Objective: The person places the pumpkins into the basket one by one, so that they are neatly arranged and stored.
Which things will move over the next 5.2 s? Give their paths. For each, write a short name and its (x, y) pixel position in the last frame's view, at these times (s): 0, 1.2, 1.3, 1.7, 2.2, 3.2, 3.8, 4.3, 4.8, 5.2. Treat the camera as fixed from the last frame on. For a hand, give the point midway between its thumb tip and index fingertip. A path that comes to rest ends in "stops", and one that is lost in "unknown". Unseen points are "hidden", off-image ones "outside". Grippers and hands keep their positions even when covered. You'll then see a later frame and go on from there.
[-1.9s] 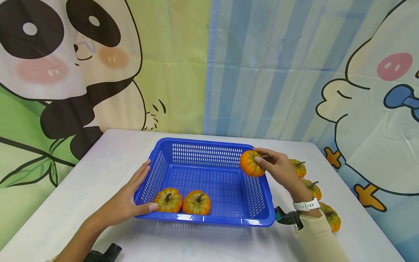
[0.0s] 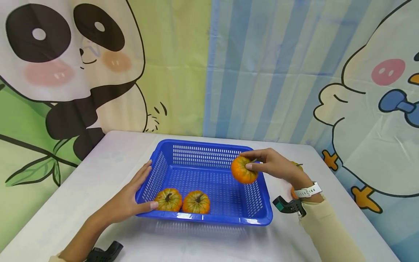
small orange pumpkin: (244, 170) (228, 180) (228, 182) (232, 196) (226, 201) (227, 204) stops
right hand: (242, 163) (222, 173) (222, 176) (224, 189) (217, 197) (217, 195) (228, 185) (241, 180) (265, 179) (283, 185)

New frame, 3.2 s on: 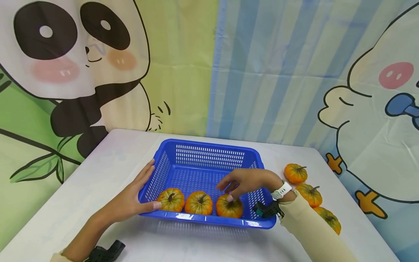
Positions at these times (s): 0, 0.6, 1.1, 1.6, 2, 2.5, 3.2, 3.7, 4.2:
right hand: (220, 196) (231, 186) (244, 181) (269, 181) (287, 188) (306, 192) (339, 203) (327, 209) (324, 214)

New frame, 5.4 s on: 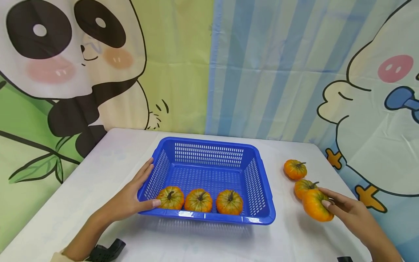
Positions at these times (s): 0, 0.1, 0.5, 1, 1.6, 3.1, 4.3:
small orange pumpkin: (318, 205) (316, 202) (303, 192) (288, 182) (275, 166) (235, 154) (194, 166)
right hand: (320, 197) (319, 194) (305, 184) (291, 174) (276, 158) (233, 146) (188, 159)

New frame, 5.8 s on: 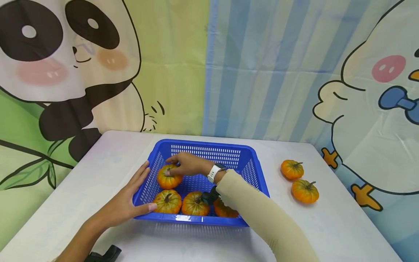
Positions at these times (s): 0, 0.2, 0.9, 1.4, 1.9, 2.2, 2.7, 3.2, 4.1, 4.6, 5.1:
right hand: (163, 170) (164, 172) (167, 175) (165, 171) (168, 162) (171, 153) (178, 149) (198, 138) (242, 138) (257, 148) (274, 155)

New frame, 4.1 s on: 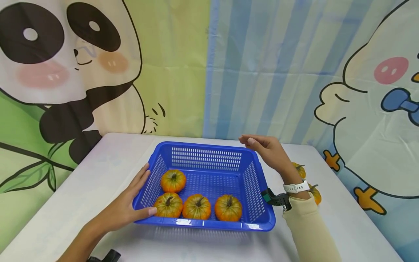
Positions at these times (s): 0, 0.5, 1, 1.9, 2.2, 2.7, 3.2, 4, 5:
small orange pumpkin: (314, 194) (314, 194) (314, 194) (314, 194) (314, 194) (314, 194) (307, 198) (308, 191) (293, 180)
right hand: (244, 140) (259, 150) (276, 157) (325, 174) (323, 179) (310, 184) (308, 186) (309, 180) (296, 170)

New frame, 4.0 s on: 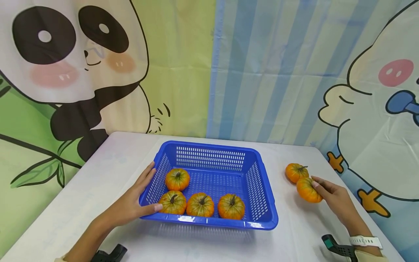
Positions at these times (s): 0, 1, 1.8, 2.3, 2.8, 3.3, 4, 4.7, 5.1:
small orange pumpkin: (310, 189) (295, 178) (281, 170) (268, 165) (258, 161) (249, 159) (232, 154) (224, 150) (218, 154)
right hand: (311, 181) (298, 171) (282, 161) (269, 156) (259, 151) (249, 149) (234, 146) (225, 142) (216, 146)

